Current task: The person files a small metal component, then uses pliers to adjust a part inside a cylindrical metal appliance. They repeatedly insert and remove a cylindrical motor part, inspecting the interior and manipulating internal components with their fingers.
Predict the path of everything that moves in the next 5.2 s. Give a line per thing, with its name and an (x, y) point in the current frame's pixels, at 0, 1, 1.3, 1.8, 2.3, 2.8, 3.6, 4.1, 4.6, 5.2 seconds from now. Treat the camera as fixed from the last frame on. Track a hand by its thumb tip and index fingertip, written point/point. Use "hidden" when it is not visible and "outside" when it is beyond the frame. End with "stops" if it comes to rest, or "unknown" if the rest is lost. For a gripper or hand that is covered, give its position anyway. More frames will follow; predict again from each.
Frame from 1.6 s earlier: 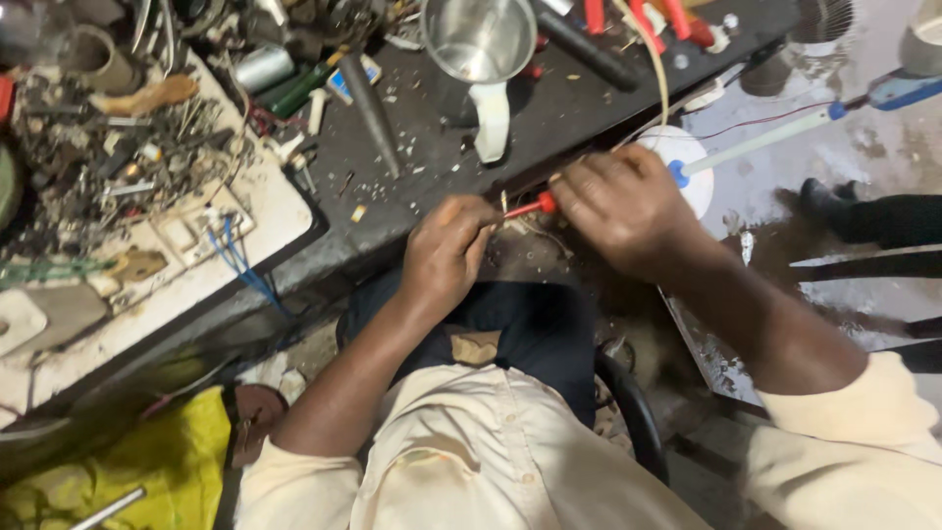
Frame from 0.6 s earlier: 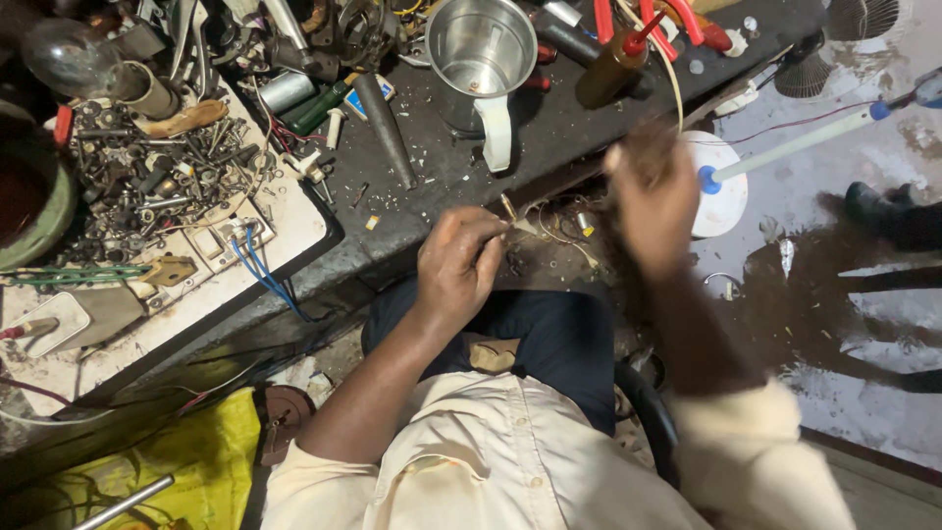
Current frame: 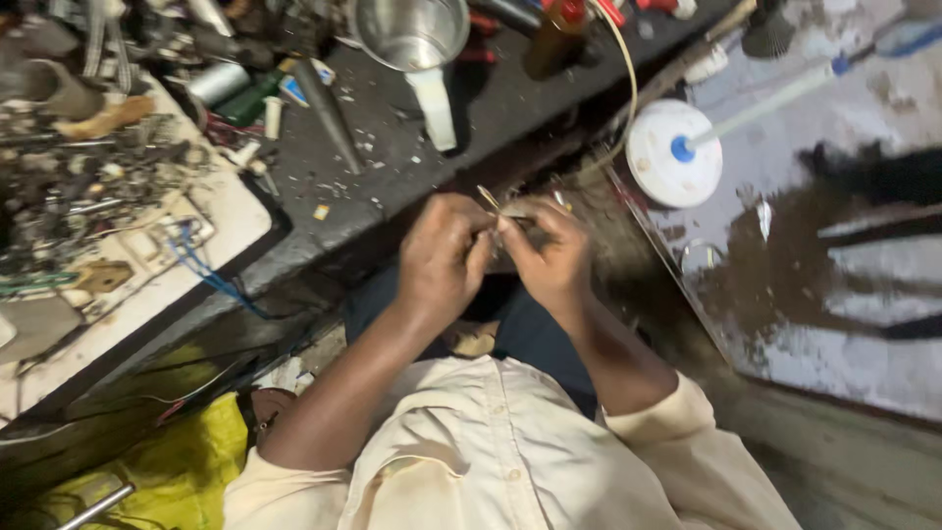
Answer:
steel mixer jar with white handle: (411, 29) (411, 29) (411, 29) (411, 29) (422, 35) (479, 152) (505, 200) (506, 200) (498, 206) (521, 219)
small metal mixer blade with shaft: (497, 211) (510, 224) (505, 225) (535, 229) (562, 229) (543, 205) hidden hidden hidden hidden
left hand: (490, 231)/(485, 219) (575, 475)/(650, 398) (569, 419)/(650, 338) (383, 137)/(321, 1) (442, 117)/outside (470, 182)/(413, 78) (498, 241)/(438, 134) (509, 250)/(447, 140) (483, 248)/(454, 145) (485, 239)/(499, 175)
right hand: (504, 221)/(507, 213) (514, 238)/(520, 222) (511, 238)/(517, 223) (535, 238)/(541, 226) (563, 241)/(571, 230) (565, 236)/(570, 207) (530, 219)/(521, 207) (532, 219)/(520, 206) (532, 224)/(533, 214) (528, 237)/(522, 213)

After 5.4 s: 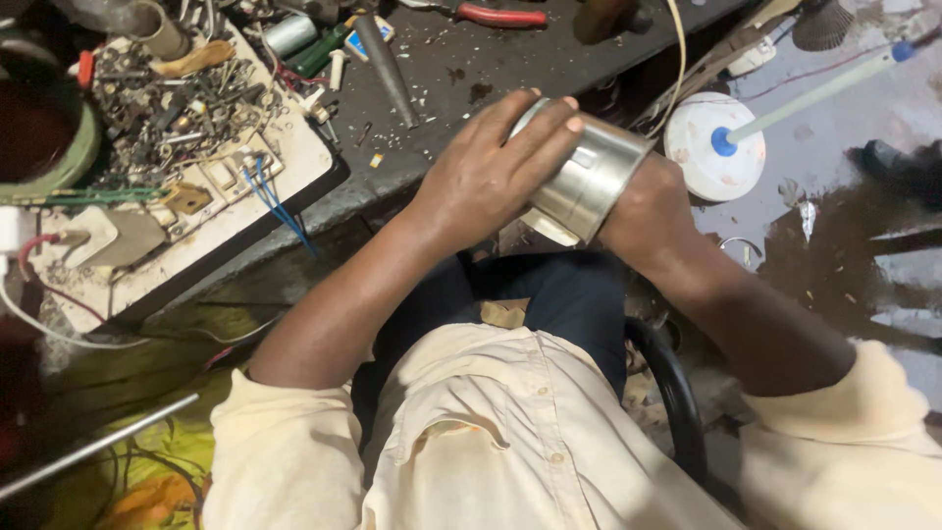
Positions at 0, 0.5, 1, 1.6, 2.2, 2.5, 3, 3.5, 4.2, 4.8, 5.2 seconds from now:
steel mixer jar with white handle: (581, 171) (643, 142) (588, 204) (603, 247) (542, 216) (548, 206) (522, 217) (537, 240) (570, 254) (590, 267) (552, 242)
left hand: (533, 174)/(574, 122) (592, 160)/(666, 128) (611, 275)/(516, 88) (608, 325)/(557, 158) (486, 215)/(433, 114) (458, 179)/(449, 118) (428, 162)/(476, 143) (442, 187)/(481, 149) (494, 227)/(496, 178) (544, 283)/(520, 208) (472, 201)/(495, 175)
right hand: (557, 190)/(562, 149) (597, 173)/(637, 100) (620, 150)/(568, 107) (601, 186)/(579, 133) (524, 243)/(553, 161) (566, 217)/(574, 167) (543, 247)/(513, 227) (520, 307)/(490, 223) (532, 270)/(548, 212) (573, 261)/(564, 208) (553, 256)/(551, 206)

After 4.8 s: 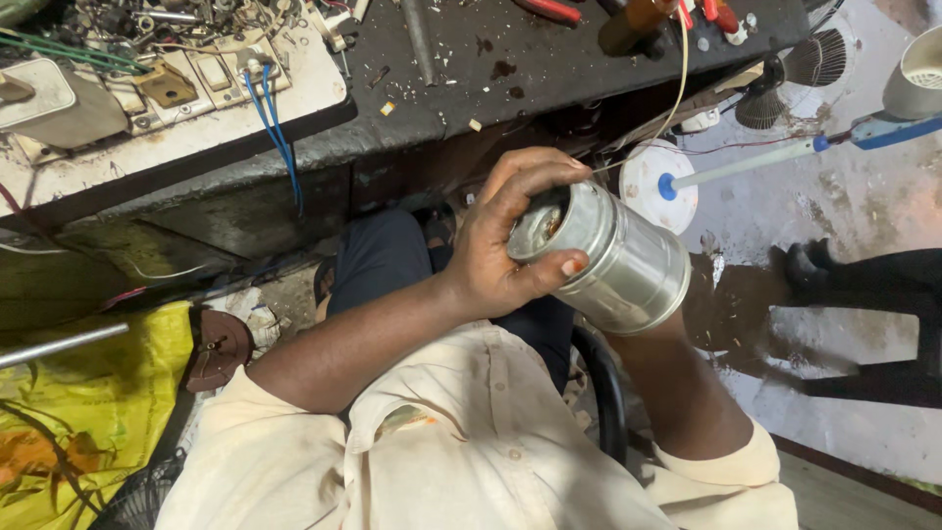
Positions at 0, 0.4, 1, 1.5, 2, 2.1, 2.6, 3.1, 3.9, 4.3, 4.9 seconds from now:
steel mixer jar with white handle: (606, 258) (560, 230) (571, 243) (589, 245) (583, 246) (573, 241) (535, 236) (531, 237) (582, 239) (644, 296) (638, 244)
left hand: (577, 260)/(566, 182) (493, 172)/(514, 153) (499, 179)/(525, 162) (528, 204)/(532, 164) (535, 224)/(527, 169) (521, 201)/(521, 164) (463, 180)/(521, 190) (463, 183)/(509, 192) (547, 243)/(513, 156) (652, 384)/(651, 230) (654, 338)/(611, 152)
right hand: (586, 249)/(580, 199) (561, 243)/(567, 195) (531, 260)/(530, 231) (546, 259)/(567, 207) (550, 256)/(547, 200) (552, 256)/(548, 199) (566, 262)/(550, 236) (565, 269)/(565, 253) (569, 245)/(561, 211) (630, 267)/(609, 227) (661, 218)/(622, 179)

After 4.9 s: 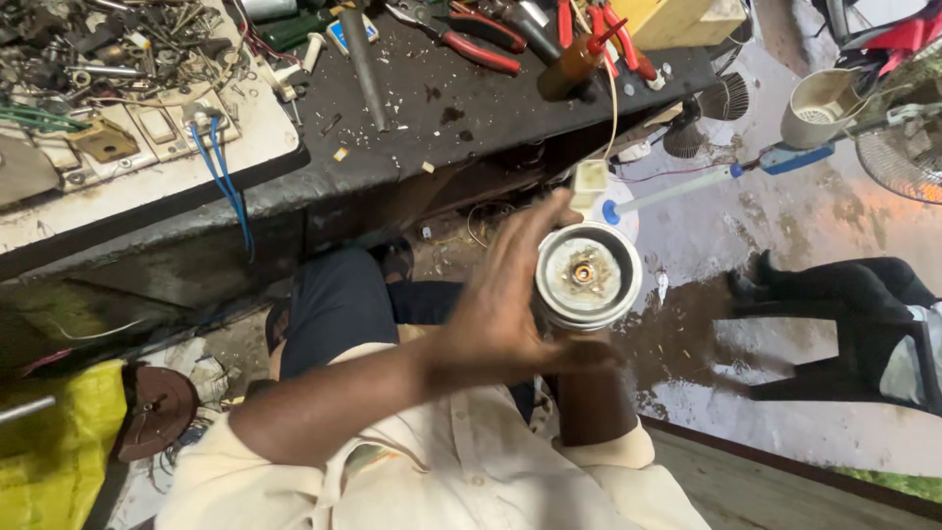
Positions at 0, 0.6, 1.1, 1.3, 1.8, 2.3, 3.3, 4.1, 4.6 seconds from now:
steel mixer jar with white handle: (587, 275) (598, 325) (590, 324) (586, 295) (579, 279) (580, 295) (575, 288) (579, 307) (579, 307)
left hand: (608, 364)/(558, 194) (610, 398)/(615, 273) (586, 402)/(637, 285) (593, 366)/(587, 222) (575, 279)/(532, 191) (589, 332)/(554, 225) (550, 264)/(522, 203) (583, 362)/(566, 253) (566, 292)/(538, 224)
right hand: (606, 249)/(569, 213) (596, 301)/(566, 254) (594, 291)/(569, 241) (579, 276)/(560, 222) (587, 231)/(550, 206) (582, 255)/(562, 225) (576, 254)/(543, 224) (578, 279)/(560, 251) (585, 289)/(569, 247)

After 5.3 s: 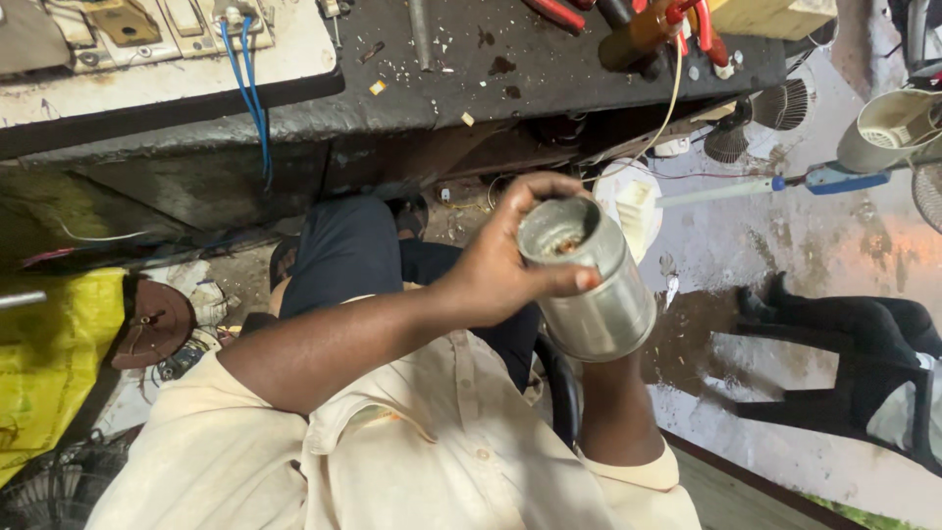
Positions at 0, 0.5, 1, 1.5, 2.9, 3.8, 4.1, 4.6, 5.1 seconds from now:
steel mixer jar with white handle: (587, 280) (592, 270) (583, 285) (573, 271) (485, 221) outside outside hidden hidden
left hand: (587, 282)/(572, 194) (569, 232)/(557, 182) (588, 296)/(584, 203) (572, 262)/(560, 188) (464, 205)/(431, 136) outside outside unknown
right hand: (593, 272)/(590, 218) (576, 266)/(571, 214) (594, 262)/(573, 206) (544, 261)/(560, 207) (553, 266)/(553, 247) (415, 18)/(419, 4) outside outside outside

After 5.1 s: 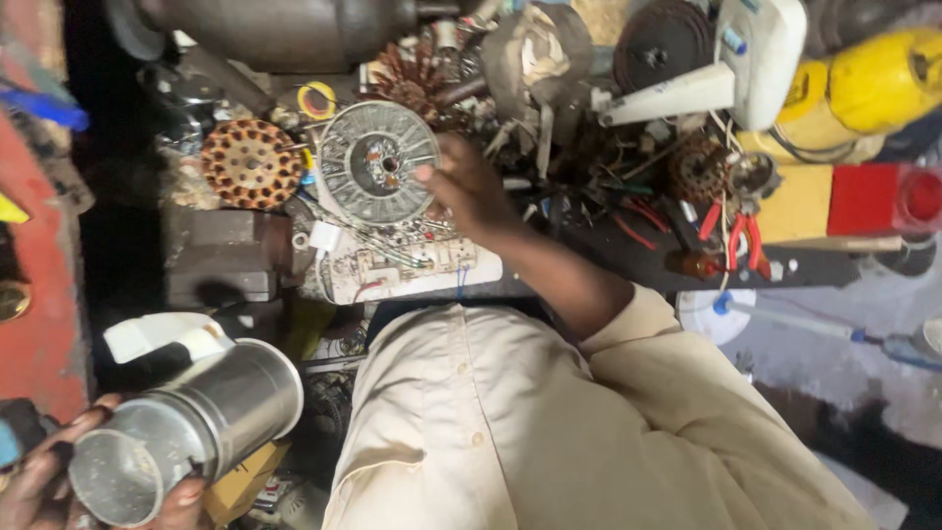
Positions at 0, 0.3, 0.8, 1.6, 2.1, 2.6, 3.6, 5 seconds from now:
steel mixer jar with white handle: (191, 424) (225, 378) (106, 472) (221, 331) (242, 323) (189, 365) (360, 320) (609, 256)
green spool of copper wire: (380, 163) (617, 119) hidden hidden (629, 80) stops
left hand: (200, 473)/(73, 455) (242, 408)/(107, 383) (132, 496)/outside (275, 318)/(160, 348) (281, 312)/(172, 337) (206, 374)/(101, 418) (396, 346)/(295, 331) (302, 366)/(326, 339)
right hand: (425, 174)/(425, 151) (649, 140)/(653, 119) unknown

